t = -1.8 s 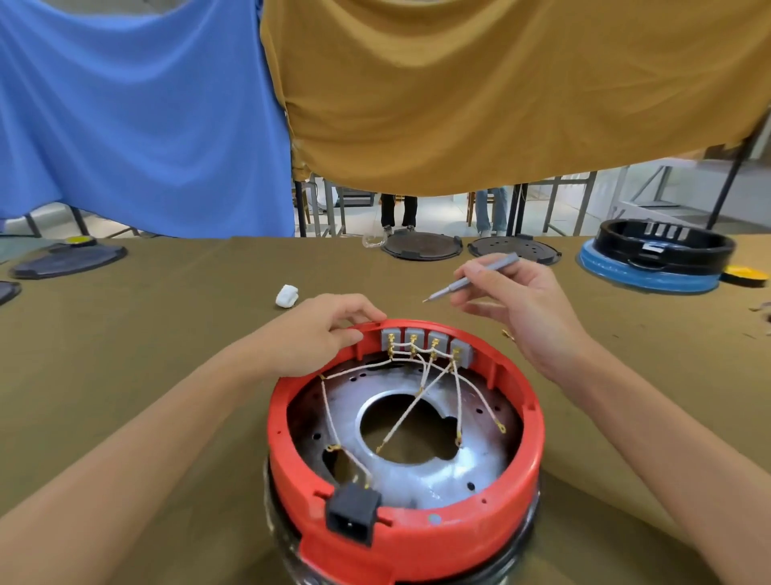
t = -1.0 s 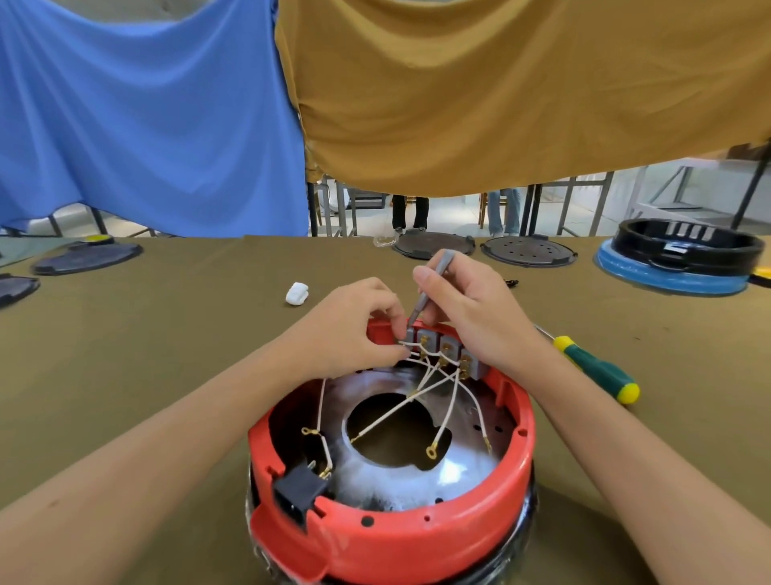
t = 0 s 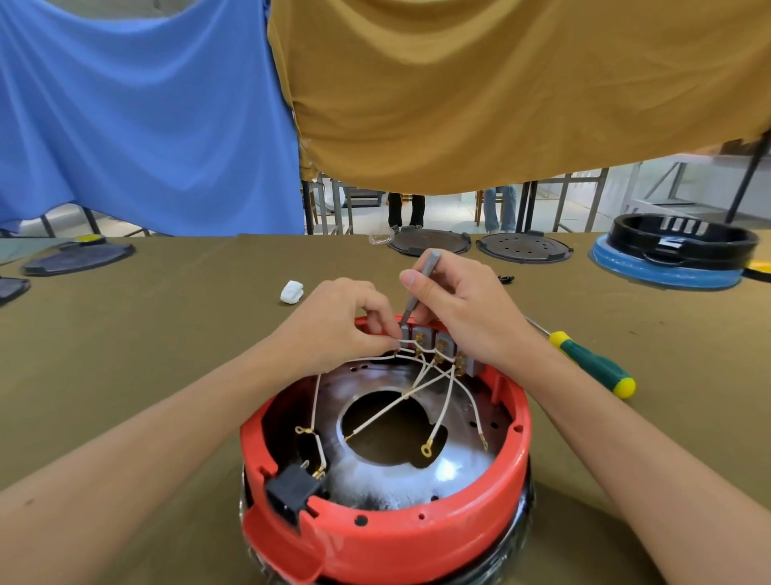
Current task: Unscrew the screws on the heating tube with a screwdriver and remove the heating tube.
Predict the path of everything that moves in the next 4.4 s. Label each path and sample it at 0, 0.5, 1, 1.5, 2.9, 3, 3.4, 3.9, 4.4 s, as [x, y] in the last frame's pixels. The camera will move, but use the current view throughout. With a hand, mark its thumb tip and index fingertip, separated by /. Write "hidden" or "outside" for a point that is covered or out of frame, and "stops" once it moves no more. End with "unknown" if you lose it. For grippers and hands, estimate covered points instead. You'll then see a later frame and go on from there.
left hand: [399, 343]/[399, 341] [399, 332]/[399, 343] [395, 339]/[402, 352] [398, 340]/[402, 349] [400, 347]/[394, 334] [402, 347]/[395, 340] [402, 339]/[396, 349] [401, 351]/[384, 350] [402, 352]/[388, 352]

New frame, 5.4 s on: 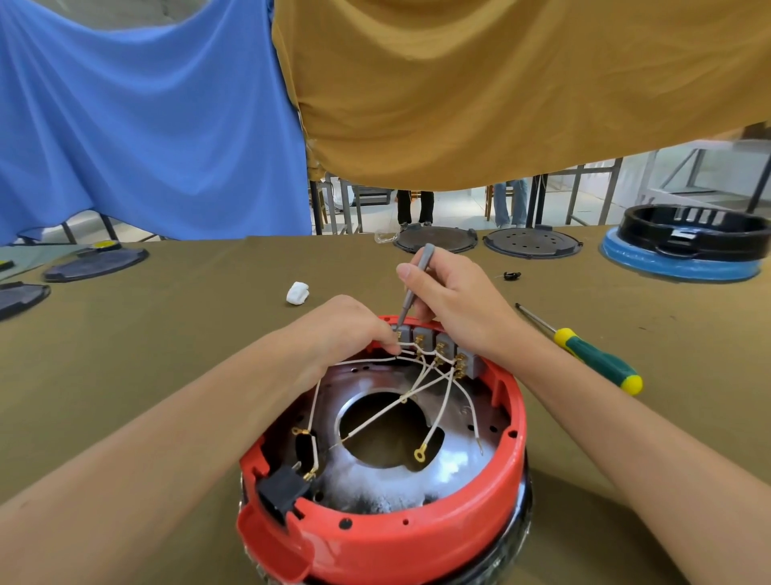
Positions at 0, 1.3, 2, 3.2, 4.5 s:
round red and black cooker base: [384, 454] [386, 455] [386, 454] [366, 452] [323, 446]
left hand: [404, 350]/[388, 350] [405, 354]/[388, 352] [405, 355]/[390, 351] [400, 346]/[396, 354] [398, 346]/[402, 365]
right hand: [400, 265]/[407, 288] [397, 267]/[405, 291] [403, 261]/[412, 287] [409, 258]/[415, 291] [405, 274]/[420, 303]

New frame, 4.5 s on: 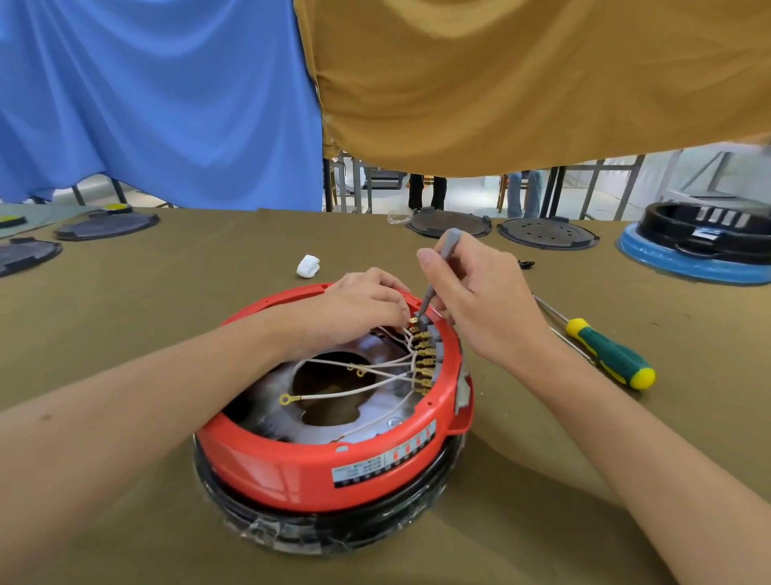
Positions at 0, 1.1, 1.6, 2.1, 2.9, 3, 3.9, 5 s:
round red and black cooker base: [330, 413] [330, 413] [329, 414] [330, 414] [323, 414] [320, 402] [317, 393] [320, 393]
left hand: [410, 320]/[413, 339] [404, 321]/[401, 336] [406, 326]/[403, 338] [405, 323]/[401, 336] [347, 286]/[379, 286] [337, 280]/[368, 280] [389, 306]/[391, 305] [396, 315]/[392, 321]
right hand: [423, 247]/[436, 278] [438, 244]/[437, 278] [443, 254]/[438, 285] [443, 257]/[438, 288] [441, 245]/[435, 276] [439, 248]/[432, 275] [441, 245]/[438, 278] [423, 251]/[427, 279]

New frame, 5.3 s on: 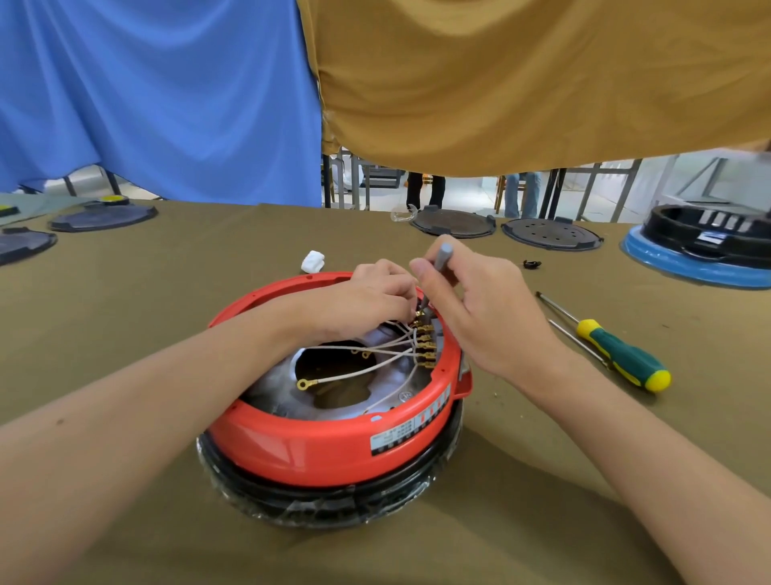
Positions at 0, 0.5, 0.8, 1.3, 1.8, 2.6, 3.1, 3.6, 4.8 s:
small grey screwdriver: [435, 275] [448, 266] [437, 272] [448, 261] [420, 274] [430, 272] [452, 278] [436, 273] [456, 267]
right hand: [419, 260]/[434, 281] [442, 239]/[440, 265] [420, 254]/[433, 276] [436, 239]/[440, 265] [399, 262]/[419, 278] [412, 257]/[425, 278] [445, 251]/[442, 281] [416, 261]/[429, 280] [446, 244]/[447, 271]

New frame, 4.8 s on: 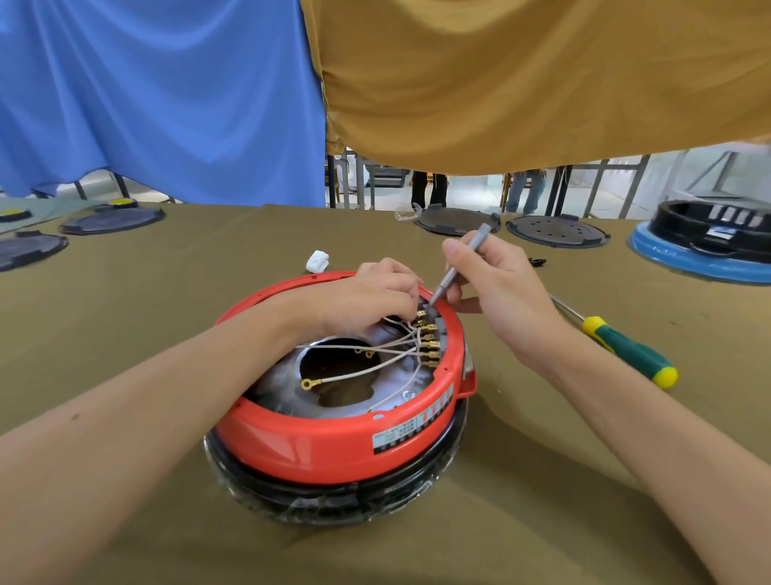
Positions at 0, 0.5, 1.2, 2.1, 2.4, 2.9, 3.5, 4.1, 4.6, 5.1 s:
small grey screwdriver: [459, 264] [450, 265] [457, 266] [463, 272] [465, 268] [454, 267] [447, 277] [430, 284] [433, 269] [429, 276]
round red and black cooker base: [337, 392] [338, 393] [338, 392] [337, 391] [336, 390] [309, 402] [314, 404] stops
left hand: [409, 313]/[412, 317] [409, 312]/[410, 318] [406, 314]/[402, 320] [407, 313]/[401, 321] [378, 284]/[402, 269] [312, 282]/[350, 273] [401, 321]/[397, 329] [405, 321]/[415, 330] [408, 325]/[394, 331] [408, 319]/[400, 332]
right hand: [448, 241]/[449, 268] [436, 240]/[441, 269] [443, 242]/[443, 268] [461, 243]/[452, 271] [468, 238]/[456, 266] [444, 249]/[442, 263] [434, 256]/[435, 277] [412, 268]/[422, 293] [416, 250]/[422, 275] [412, 260]/[424, 287]

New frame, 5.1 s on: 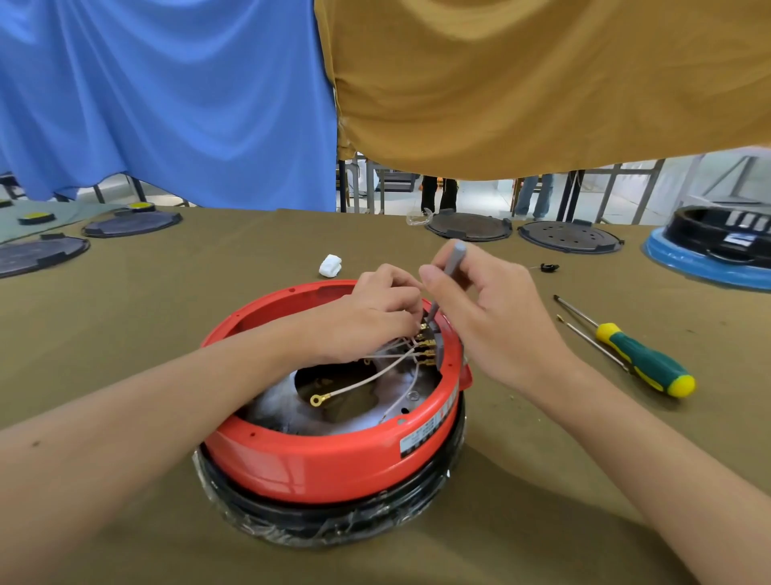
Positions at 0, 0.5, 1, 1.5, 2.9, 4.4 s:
small grey screwdriver: [445, 281] [451, 275] [447, 281] [426, 278] [460, 274] [454, 276]
right hand: [427, 265]/[439, 292] [432, 256]/[440, 280] [430, 261]/[440, 288] [402, 262]/[424, 286] [444, 254]/[445, 274] [437, 258]/[441, 279]

